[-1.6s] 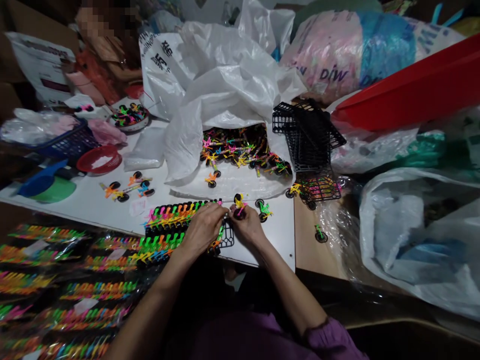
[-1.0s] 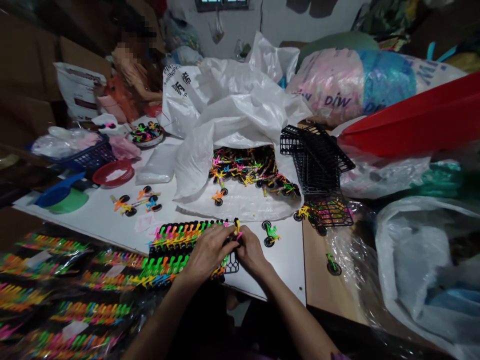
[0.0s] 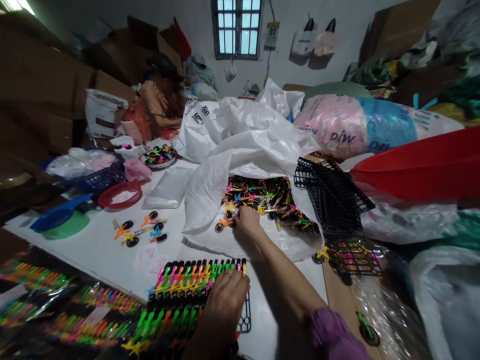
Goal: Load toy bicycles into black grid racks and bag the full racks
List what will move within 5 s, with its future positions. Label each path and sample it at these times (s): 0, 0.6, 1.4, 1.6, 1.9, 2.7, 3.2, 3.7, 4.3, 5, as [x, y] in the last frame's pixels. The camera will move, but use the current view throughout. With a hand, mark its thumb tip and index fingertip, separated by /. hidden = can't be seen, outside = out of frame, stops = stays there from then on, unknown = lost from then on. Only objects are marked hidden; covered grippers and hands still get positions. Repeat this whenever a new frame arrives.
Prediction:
black grid rack of toy bicycles: [193, 305] [204, 315] [208, 316] [207, 316] [203, 312] [201, 308] [199, 312] [205, 307] [201, 312] [192, 307]
yellow and orange toy bicycle: hidden [264, 257] [260, 280] [264, 294] [252, 307] hidden hidden hidden hidden hidden
orange and blue toy bicycle: hidden hidden hidden hidden hidden [275, 222] [268, 250] [264, 273] [252, 267] [250, 265]
left hand: [244, 285]/[249, 290] [260, 276]/[253, 271] [259, 310]/[249, 296] [246, 328]/[248, 312] [257, 336]/[258, 316] [254, 313]/[259, 303] [250, 285]/[251, 281] [251, 285]/[257, 281] [252, 281]/[257, 277] [245, 280]/[254, 276]
right hand: [238, 216]/[240, 216] [265, 277]/[263, 275] [262, 305]/[261, 306] [258, 312]/[252, 306] [255, 323]/[247, 318] [277, 229]/[276, 226] [269, 252]/[270, 252] [255, 283]/[249, 281] [252, 272]/[247, 273] [229, 211]/[227, 211]

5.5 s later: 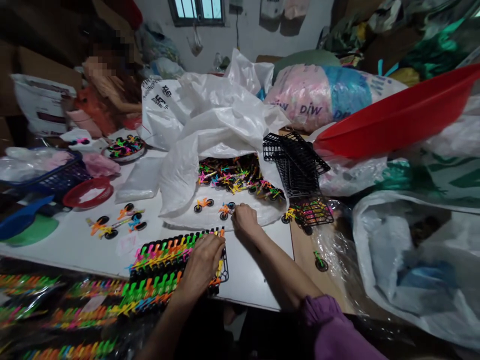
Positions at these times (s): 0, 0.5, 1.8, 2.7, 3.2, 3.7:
black grid rack of toy bicycles: [176, 270] [181, 293] [165, 287] [174, 279] [207, 279] [206, 272]
orange and blue toy bicycle: [227, 210] [239, 254] [223, 269] hidden hidden hidden
left hand: [223, 245]/[226, 245] [220, 238]/[223, 234] [213, 245]/[216, 245] [116, 304]/[113, 291] [194, 210]/[192, 206] [172, 270]/[173, 256]
right hand: [236, 215]/[235, 213] [231, 259]/[232, 257] [220, 244]/[218, 241] unknown

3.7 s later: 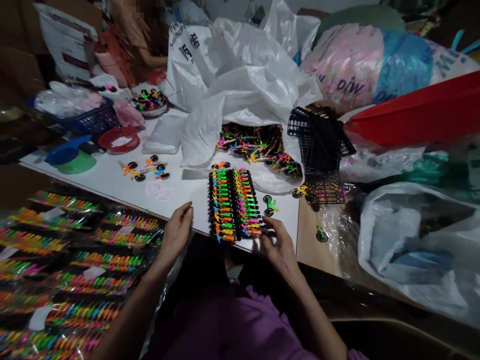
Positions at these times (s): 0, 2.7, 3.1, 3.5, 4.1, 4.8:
black grid rack of toy bicycles: [234, 204] [220, 214] stops
clear plastic bag: hidden [200, 78] [271, 184] [277, 216] [289, 236] [311, 229]
left hand: [194, 210]/[193, 202] [221, 103]/[229, 106] [253, 198]/[257, 185] [268, 187]/[264, 193] [295, 210]/[277, 212] [303, 266]/[309, 258]

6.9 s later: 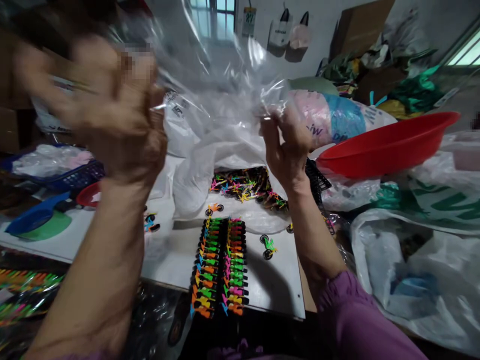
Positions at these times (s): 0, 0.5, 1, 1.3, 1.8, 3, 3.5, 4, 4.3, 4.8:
black grid rack of toy bicycles: [221, 266] [221, 266] [221, 266] [221, 266] [221, 266] [225, 291] [225, 305] [222, 301] [224, 294] [224, 307]
clear plastic bag: [217, 85] [224, 197] [208, 167] [219, 186] [222, 198] [225, 224] [228, 235] [222, 251] [224, 255] [226, 286]
right hand: [259, 125]/[251, 126] [241, 213]/[240, 214] [246, 150]/[240, 157] [243, 193]/[243, 198] [242, 202]/[246, 208] [239, 243]/[237, 235] unknown

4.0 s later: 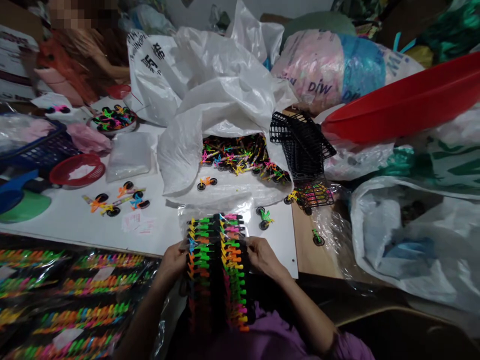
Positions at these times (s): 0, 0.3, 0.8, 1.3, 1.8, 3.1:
black grid rack of toy bicycles: [217, 270] [218, 265] [217, 278] [212, 273] [205, 210] [216, 202]
clear plastic bag: [215, 225] [216, 230] [217, 261] [211, 282] [208, 182] [213, 219]
left hand: [200, 247]/[201, 246] [189, 234]/[188, 228] [180, 301]/[188, 299] unknown
right hand: [245, 246]/[243, 253] [246, 225]/[242, 220] [257, 292]/[257, 297] [258, 301]/[260, 308] [256, 99]/[266, 115] [245, 246]/[248, 251]

